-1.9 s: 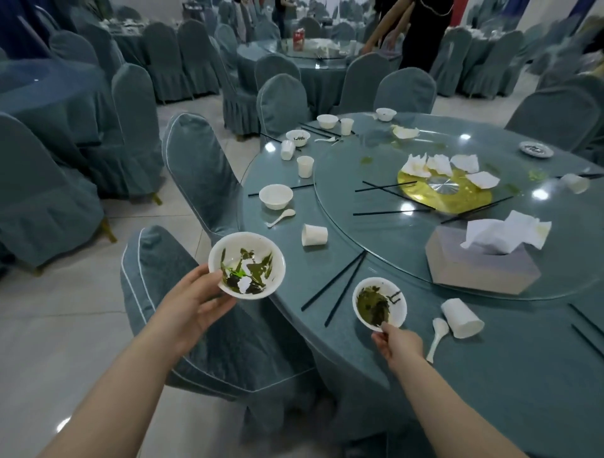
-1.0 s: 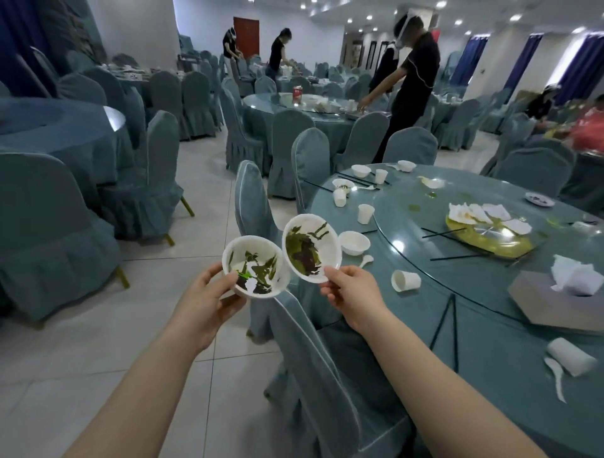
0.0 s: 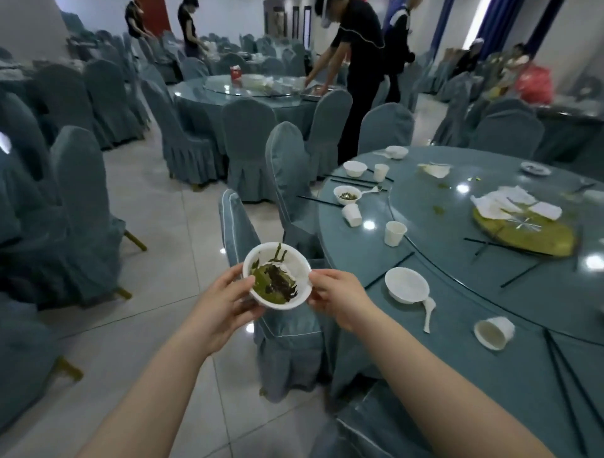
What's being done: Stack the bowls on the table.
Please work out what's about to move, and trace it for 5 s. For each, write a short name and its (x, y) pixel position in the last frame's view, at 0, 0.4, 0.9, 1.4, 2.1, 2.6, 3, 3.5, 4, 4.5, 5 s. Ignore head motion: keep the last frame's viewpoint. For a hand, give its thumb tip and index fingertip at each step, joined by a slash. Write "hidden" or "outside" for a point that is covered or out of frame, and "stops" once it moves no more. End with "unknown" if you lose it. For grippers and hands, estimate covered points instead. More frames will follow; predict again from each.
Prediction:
white bowl with green and brown sauce: (277, 275) (290, 233) (307, 218) (292, 193) (214, 158) hidden hidden hidden hidden hidden hidden
empty white bowl: (407, 285) (407, 285) (408, 285) (372, 245) (243, 161) (240, 143) (269, 147) (295, 140) (319, 145) (326, 141) (320, 134)
white bowl with green leftovers: (347, 195) (347, 195) (347, 195) (347, 195) (347, 195) (347, 195) (347, 195) (347, 195) (350, 193) (357, 159) (355, 169)
left hand: (256, 279)/(256, 266) (271, 232)/(274, 223) (291, 215)/(296, 210) (277, 191)/(282, 187) (210, 152)/(217, 150) (220, 125)/(228, 132) (253, 135)/(259, 132) (279, 128)/(286, 125) (307, 133)/(314, 131) (315, 131)/(320, 129) (309, 125)/(314, 122)
right hand: (305, 278)/(301, 278) (341, 263)/(339, 266) (398, 290)/(390, 296) (365, 254)/(360, 255) (239, 164)/(236, 167) (244, 145)/(243, 141) (272, 141)/(272, 141) (301, 156)/(300, 159) (340, 192)/(334, 190) (350, 164)/(344, 162) (347, 171)/(348, 172)

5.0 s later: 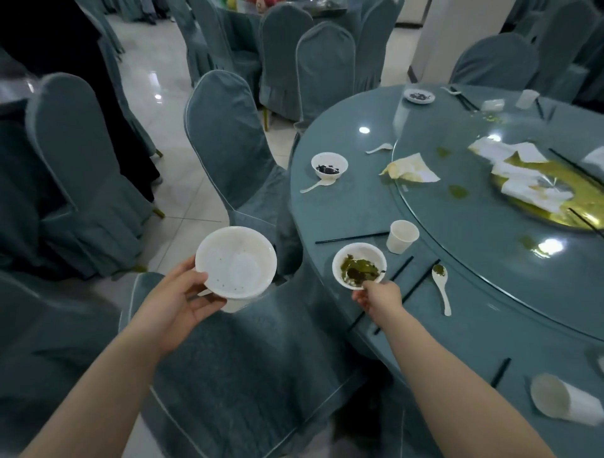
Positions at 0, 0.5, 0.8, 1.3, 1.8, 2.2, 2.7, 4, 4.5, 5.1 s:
empty white bowl: (236, 262) (121, 252) outside outside hidden hidden hidden hidden hidden hidden
white bowl with green leftovers: (360, 265) (219, 211) (49, 236) (30, 195) (122, 139) (200, 108) (254, 91) hidden hidden hidden
white bowl with black sauce: (329, 166) (329, 166) (329, 166) (329, 166) (329, 166) (329, 166) (331, 166) (281, 70) (293, 70) (305, 66)
left hand: (206, 277)/(210, 256) (83, 274)/(89, 247) outside outside (84, 127)/(99, 126) (175, 97)/(183, 94) (236, 78)/(245, 78) (258, 45)/(264, 49) (278, 47)/(282, 46) (290, 44)/(294, 42)
right hand: (365, 288)/(365, 286) (224, 240)/(229, 237) (61, 258)/(59, 250) (45, 187)/(42, 193) (133, 128)/(129, 134) (229, 123)/(227, 125) (313, 159)/(304, 166) (269, 64)/(273, 68) (282, 61)/(284, 57) (301, 52)/(298, 52)

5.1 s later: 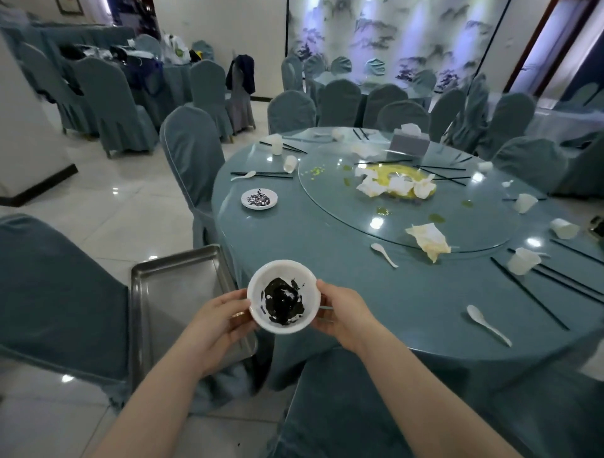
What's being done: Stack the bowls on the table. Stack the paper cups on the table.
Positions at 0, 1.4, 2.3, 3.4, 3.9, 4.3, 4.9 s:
white bowl with black sauce: (283, 297) (269, 227) (271, 219) stops
left hand: (252, 305)/(260, 293) (246, 222)/(252, 223) (225, 208)/(235, 197) (405, 335)/(424, 294) (486, 332)/(507, 306) outside outside/(598, 284)
right hand: (315, 284)/(306, 291) (285, 221)/(281, 222) (286, 221)/(285, 215) outside outside outside outside

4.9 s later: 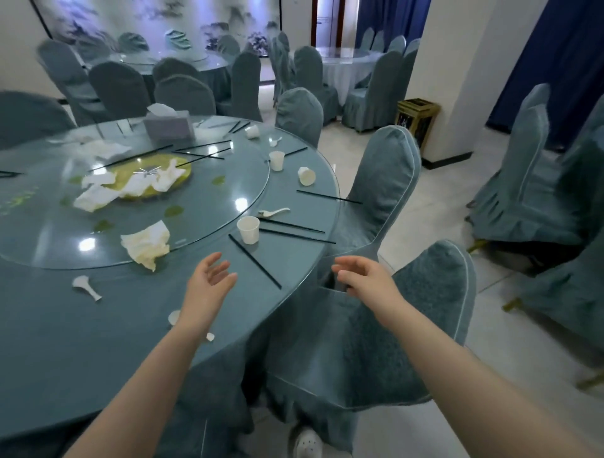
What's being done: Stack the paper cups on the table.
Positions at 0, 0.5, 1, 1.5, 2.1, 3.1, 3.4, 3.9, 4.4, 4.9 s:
white paper cup: (248, 229) (246, 229) (304, 221) (415, 208) (387, 179) (326, 171) (314, 168) (304, 166) (321, 170) (377, 176)
white paper cup: (307, 176) (307, 176) (307, 176) (307, 176) (307, 176) (305, 180) (300, 155) (277, 155) (312, 153) (370, 150)
white paper cup: (277, 161) (277, 161) (277, 161) (277, 161) (277, 161) (277, 161) (277, 161) (277, 161) (312, 165) (366, 165)
left hand: (234, 273)/(222, 252) (259, 233)/(231, 226) (317, 224)/(302, 213) (427, 206)/(416, 195) (399, 174)/(383, 169) (329, 169)/(322, 165) (318, 163)/(307, 165) (307, 163)/(298, 161) (327, 169)/(317, 162) (388, 175)/(374, 167)
right hand: (339, 272)/(333, 260) (341, 229)/(334, 219) (375, 215)/(369, 206) (484, 185)/(478, 175) (432, 150)/(428, 143) (315, 176)/(297, 169) (304, 160)/(298, 148) (282, 158)/(276, 152) (319, 155)/(309, 150) (380, 152)/(366, 144)

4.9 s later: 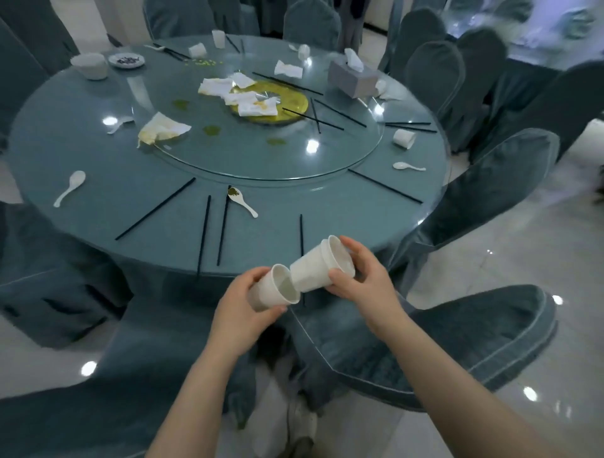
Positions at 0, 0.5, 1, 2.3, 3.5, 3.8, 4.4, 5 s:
white paper cup: (274, 289) (369, 309) (541, 273) (506, 150) (432, 149) (464, 133) (579, 112) (531, 86)
white paper cup: (337, 258) (399, 308) (558, 269) (499, 138) (431, 143) hidden hidden hidden
white paper cup: (312, 268) (382, 306) (533, 269) (493, 148) hidden hidden hidden hidden
white paper cup: (404, 139) (404, 139) (404, 139) (404, 139) (428, 141) (463, 131) (573, 112) (526, 84)
left hand: (286, 310)/(276, 272) (381, 337)/(384, 292) (549, 296)/(548, 260) (508, 154)/(502, 141) (439, 157)/(432, 139) (473, 141)/(462, 125) (594, 116)/(572, 104) (538, 92)/(530, 81)
right hand: (328, 273)/(337, 242) (394, 336)/(396, 282) (593, 277)/(574, 254) (502, 143)/(500, 136) (440, 135)/(433, 126) (478, 128)/(460, 119) (590, 112)/(574, 96) (539, 78)/(532, 72)

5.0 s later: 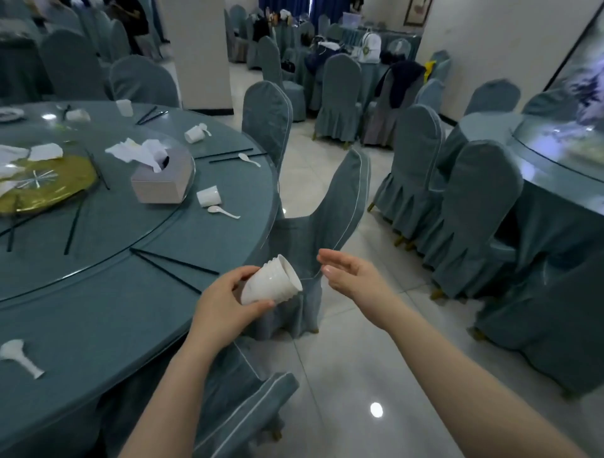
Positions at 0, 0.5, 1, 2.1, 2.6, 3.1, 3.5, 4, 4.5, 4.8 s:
white paper cup: (261, 288) (248, 235) (248, 207) (189, 193) (246, 159) (348, 135) (363, 127) (332, 104) (303, 112) (296, 105)
white paper cup: (285, 275) (262, 228) (251, 201) (199, 189) hidden hidden hidden hidden hidden hidden
white paper cup: (209, 196) (209, 196) (209, 196) (205, 172) (261, 152) (361, 127) (370, 120) (336, 99) (297, 108) (287, 102)
left hand: (275, 306)/(267, 274) (259, 247)/(250, 226) (261, 213)/(244, 202) (204, 201)/(189, 185) (256, 167)/(245, 151) (356, 142)/(348, 129) (372, 134)/(362, 117) (341, 109)/(331, 97) (310, 114)/(297, 110) (300, 109)/(292, 101)
right hand: (322, 269)/(318, 252) (306, 213)/(302, 203) (279, 185)/(274, 178) (214, 172)/(204, 160) (265, 152)/(256, 137) (368, 130)/(360, 113) (373, 120)/(369, 109) (344, 98)/(341, 94) (309, 97)/(305, 94) (292, 95)/(287, 93)

